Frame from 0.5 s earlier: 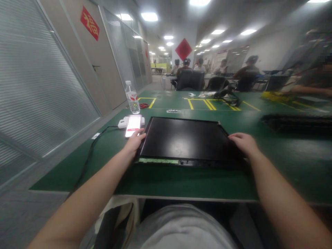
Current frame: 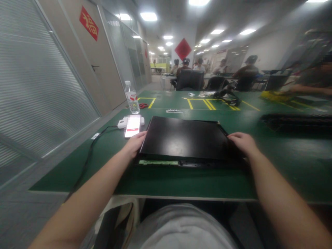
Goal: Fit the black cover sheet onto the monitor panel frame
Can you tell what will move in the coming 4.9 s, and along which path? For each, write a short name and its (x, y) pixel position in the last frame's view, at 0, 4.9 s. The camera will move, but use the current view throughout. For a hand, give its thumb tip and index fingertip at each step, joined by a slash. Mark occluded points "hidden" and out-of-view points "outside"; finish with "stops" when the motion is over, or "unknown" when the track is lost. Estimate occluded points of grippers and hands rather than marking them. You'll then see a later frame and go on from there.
glossy black cover sheet: (187, 138) (244, 126)
left hand: (153, 135)/(152, 132) (156, 147)/(158, 142)
right hand: (230, 138)/(228, 139) (253, 137)/(252, 131)

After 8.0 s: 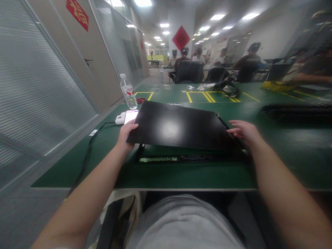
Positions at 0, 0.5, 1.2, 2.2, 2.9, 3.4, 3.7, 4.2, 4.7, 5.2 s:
glossy black cover sheet: (181, 126) (184, 128) (186, 129) (187, 130) stops
left hand: (138, 126)/(141, 121) (142, 128)/(144, 124) (146, 130)/(147, 126) (149, 131)/(149, 128) (149, 131)/(150, 127) (148, 129)/(149, 127) (148, 128)/(148, 126) (147, 130)/(149, 128) (146, 130)/(148, 128) (145, 131)/(146, 128)

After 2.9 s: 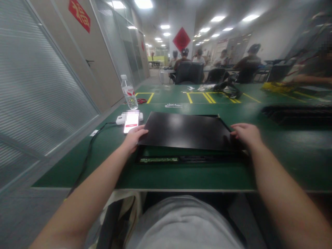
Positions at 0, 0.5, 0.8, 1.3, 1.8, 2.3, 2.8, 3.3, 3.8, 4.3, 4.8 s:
left hand: (149, 132)/(151, 127) (149, 129)/(150, 127) (148, 129)/(149, 127) (148, 131)/(150, 128) (146, 131)/(148, 128) (145, 132)/(147, 129) (147, 131)/(148, 128) (150, 132)/(147, 131) (152, 135)/(148, 135) stops

